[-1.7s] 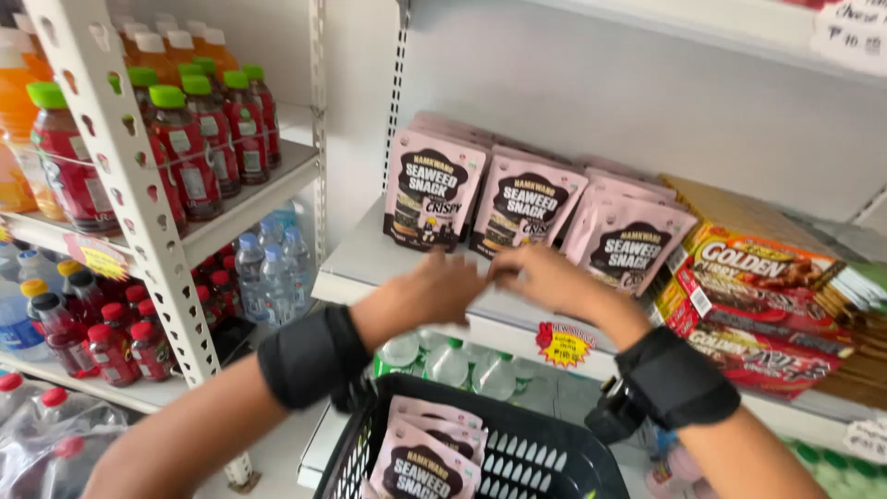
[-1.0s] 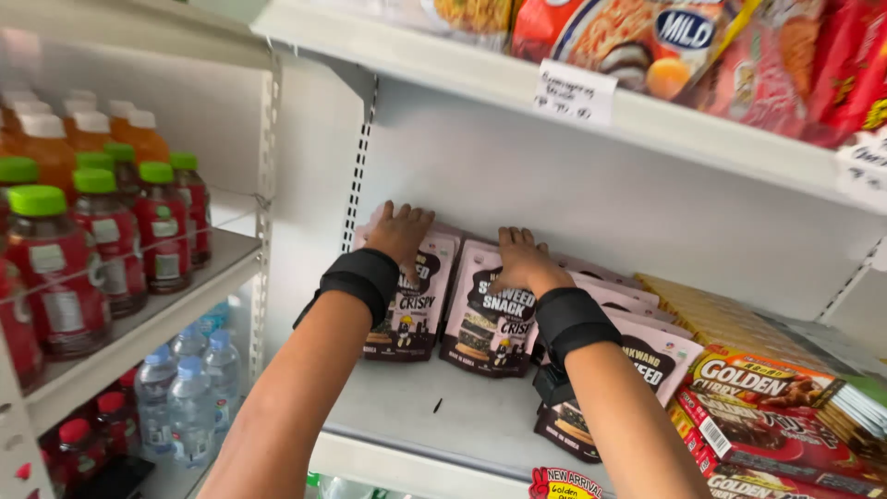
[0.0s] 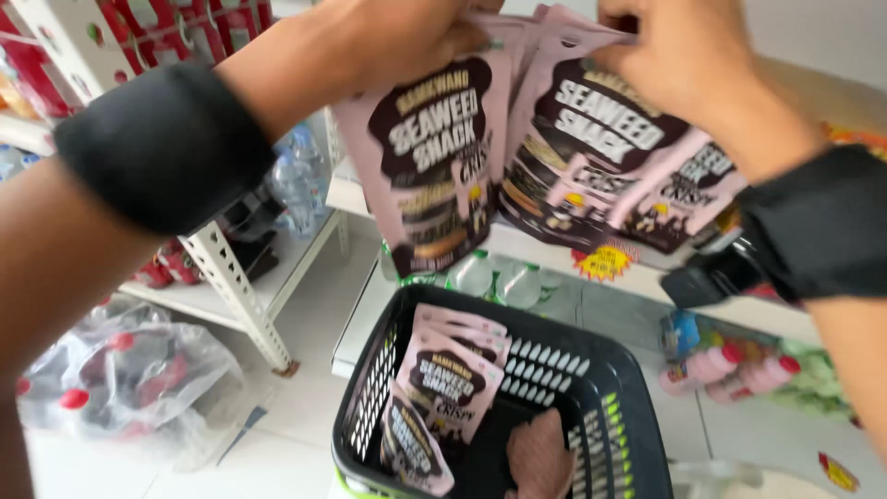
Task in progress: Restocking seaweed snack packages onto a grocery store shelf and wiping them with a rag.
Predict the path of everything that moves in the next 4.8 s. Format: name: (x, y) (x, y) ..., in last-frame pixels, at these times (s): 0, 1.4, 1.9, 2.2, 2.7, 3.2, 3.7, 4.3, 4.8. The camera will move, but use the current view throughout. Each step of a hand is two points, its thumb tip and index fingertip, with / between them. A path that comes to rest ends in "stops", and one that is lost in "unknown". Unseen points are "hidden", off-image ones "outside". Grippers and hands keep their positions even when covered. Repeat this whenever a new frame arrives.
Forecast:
bunch of pink seaweed snack pouches: hidden (460, 408) (511, 417) (511, 417) (511, 417) (511, 417) (511, 417) (511, 417) (450, 437)
bunch of pink seaweed snack pouches: (589, 134) (554, 425) (567, 391) (567, 391) (567, 391) (567, 391) (567, 391) (567, 391) hidden
bunch of pink seaweed snack pouches: (685, 189) (685, 189) (723, 148) (703, 186) (694, 184) (670, 168) (675, 209) (672, 424) (594, 435)
right hand: (603, 60)/(612, 31) (540, 350)/(527, 326) (721, 180)/(786, 84) (725, 169)/(778, 67) (749, 132)/(735, 109) (752, 142)/(754, 114) (756, 138)/(762, 125) (739, 355)/(745, 341) (656, 360)/(646, 344)

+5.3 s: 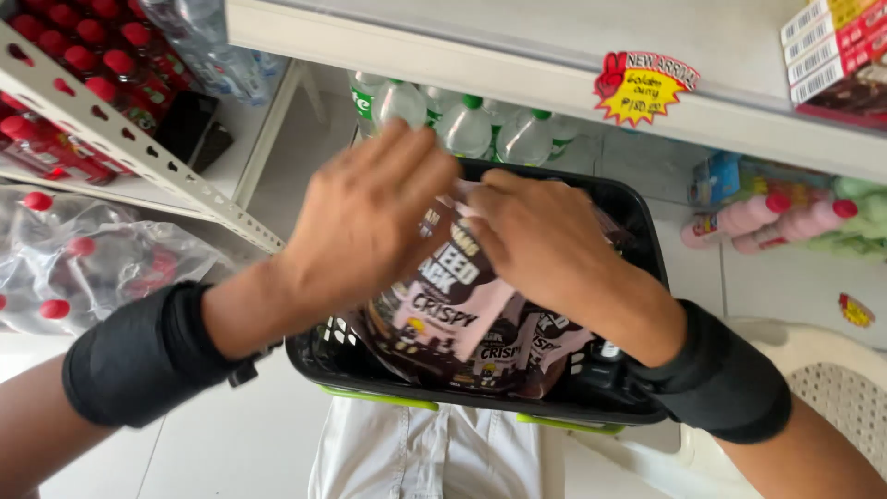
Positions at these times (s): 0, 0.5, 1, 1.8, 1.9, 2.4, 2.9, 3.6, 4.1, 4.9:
bunch of pink seaweed snack pouches: (446, 284) (466, 243) (507, 213) (529, 222) (528, 219) (556, 238) (556, 238) (556, 238) (556, 238) hidden
pink striped rag: hidden hidden hidden hidden hidden (574, 352) (880, 119) (591, 110) (612, 120) (584, 181)
pink seaweed snack pouch: hidden hidden hidden hidden hidden hidden hidden hidden (506, 194) (544, 154)
left hand: (423, 203)/(430, 177) (512, 354)/(529, 342) (561, 381)/(571, 365) (528, 356)/(543, 347) (559, 379)/(576, 368) (566, 380)/(590, 369) (708, 121)/outside (542, 223)/(564, 196) (473, 168)/(501, 162) (480, 111)/(481, 114)
right hand: (488, 216)/(498, 211) (665, 136)/(642, 135) (564, 121)/(551, 123) (554, 159)/(546, 159) (552, 158)/(543, 159) (618, 124)/(587, 133) (783, 203)/(785, 104) (630, 102)/(662, 14) (661, 124)/(667, 59) (581, 177)/(659, 98)

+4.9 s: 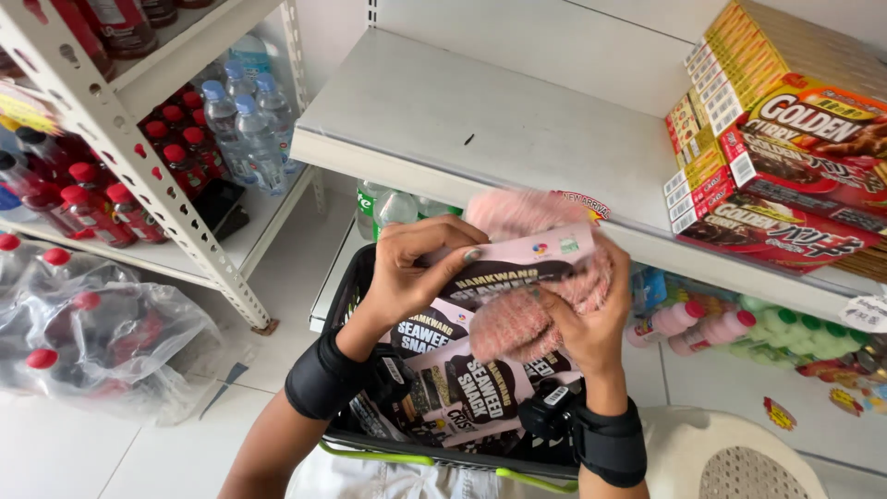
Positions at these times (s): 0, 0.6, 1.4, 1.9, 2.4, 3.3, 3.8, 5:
pink striped rag: (543, 298) (537, 219) (569, 246) (474, 289) (458, 269) (428, 340) (425, 355) hidden
pink seaweed snack pouch: (516, 274) (479, 150) (501, 192) (460, 173) (520, 151) (417, 161) (512, 212) (458, 14)
left hand: (472, 246)/(472, 247) (452, 226)/(474, 206) (460, 235)/(481, 233) (444, 202)/(435, 154) (474, 267)/(487, 233) (401, 182)/(358, 140) (461, 178)/(451, 166) outside
right hand: (542, 290)/(594, 240) (536, 208)/(594, 160) (553, 225)/(596, 178) (488, 286)/(514, 227) (474, 285)/(491, 221) (466, 321)/(463, 281) (570, 192)/(570, 174) (504, 4)/(501, 16)

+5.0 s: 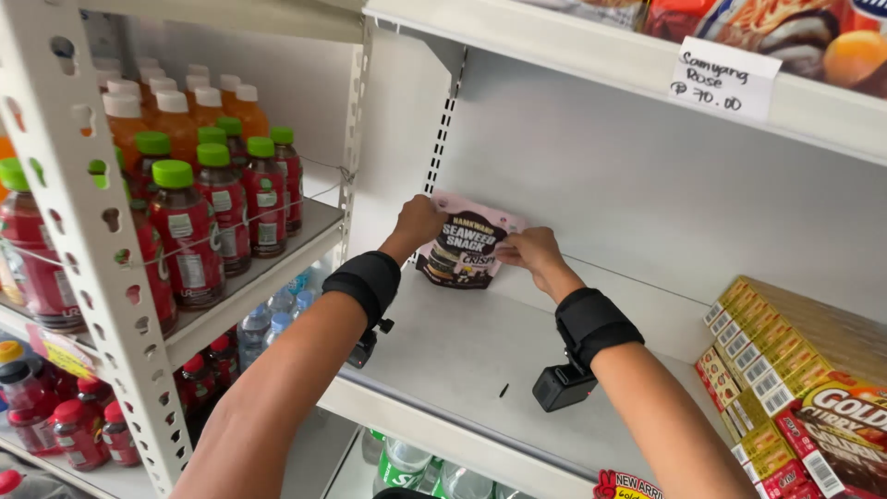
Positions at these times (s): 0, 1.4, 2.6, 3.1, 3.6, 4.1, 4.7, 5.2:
pink striped rag: hidden outside (598, 480) outside outside outside outside outside
pink seaweed snack pouch: hidden hidden outside (523, 468) (545, 470) (468, 434) (477, 473) outside
left hand: (447, 216)/(429, 212) outside (515, 456)/(507, 439) (471, 485)/(487, 478) outside (414, 454)/(447, 445) (445, 465)/(482, 451) (488, 455)/(473, 405)
right hand: (507, 236)/(505, 243) outside/(509, 497) outside/(623, 472) outside/(696, 489) outside/(555, 493) outside/(581, 478) outside outside

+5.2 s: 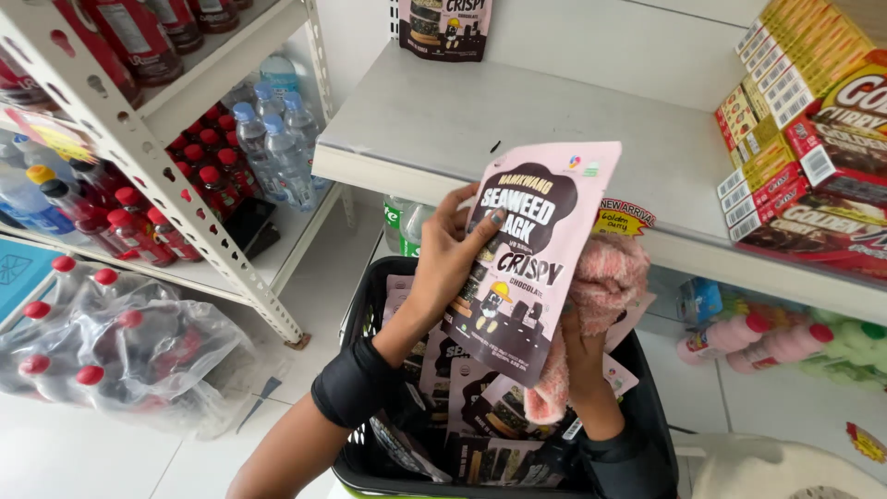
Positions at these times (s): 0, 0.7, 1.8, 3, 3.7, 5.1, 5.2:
pink striped rag: (596, 305) (456, 376) hidden (402, 361) (394, 396) (486, 382) (511, 345)
pink seaweed snack pouch: (531, 261) (478, 246) (468, 18) (468, 13) (444, 20) stops
pink seaweed snack pouch: hidden hidden (494, 293) (494, 293) (494, 289) (498, 280) (498, 273)
left hand: (503, 222)/(487, 187) (437, 200)/(423, 175) outside outside (546, 210)/(551, 228) (512, 258)/(492, 242) (518, 257)/(494, 247)
right hand: (568, 308)/(570, 279) (486, 340)/(498, 282) outside/(544, 11) (458, 68)/(447, 44) (414, 422)/(383, 366) (509, 376)/(502, 344) (536, 355)/(526, 318)

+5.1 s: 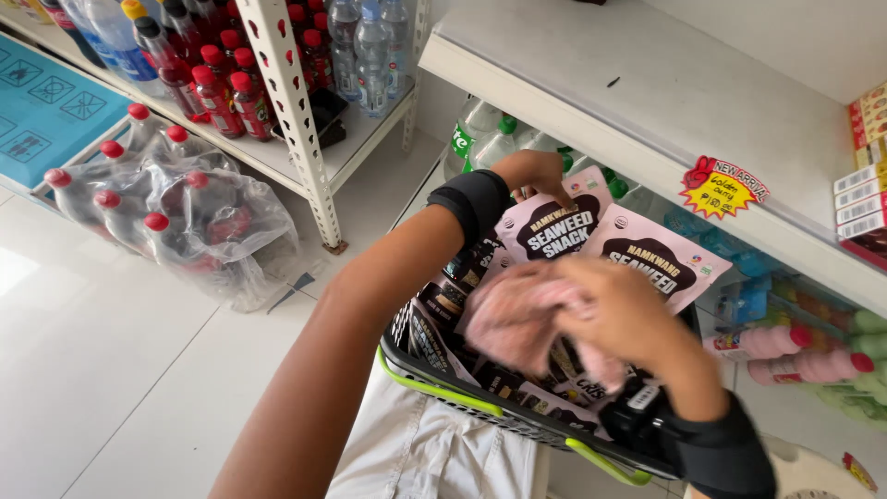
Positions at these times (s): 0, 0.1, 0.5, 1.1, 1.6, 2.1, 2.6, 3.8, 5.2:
pink striped rag: (534, 319) (572, 288) (619, 238) (743, 242) (738, 268) (672, 209) (744, 258) (590, 237) hidden
pink seaweed snack pouch: (557, 229) (558, 221) (552, 216) (591, 182) (727, 215) (708, 162) (661, 187) (613, 202) outside
left hand: (572, 211)/(552, 192) (578, 212)/(552, 198) (591, 200)/(556, 198) (616, 129)/(586, 146) (655, 239)/(657, 242) (601, 210)/(617, 217) (576, 147)/(589, 167) (527, 277)/(546, 269) outside
right hand: (561, 317)/(560, 285) (599, 300)/(598, 263) (666, 222)/(672, 217) (852, 237)/(851, 223) (822, 212)/(843, 231) (644, 232)/(709, 168) (769, 198)/(839, 157) (596, 240)/(619, 193) outside

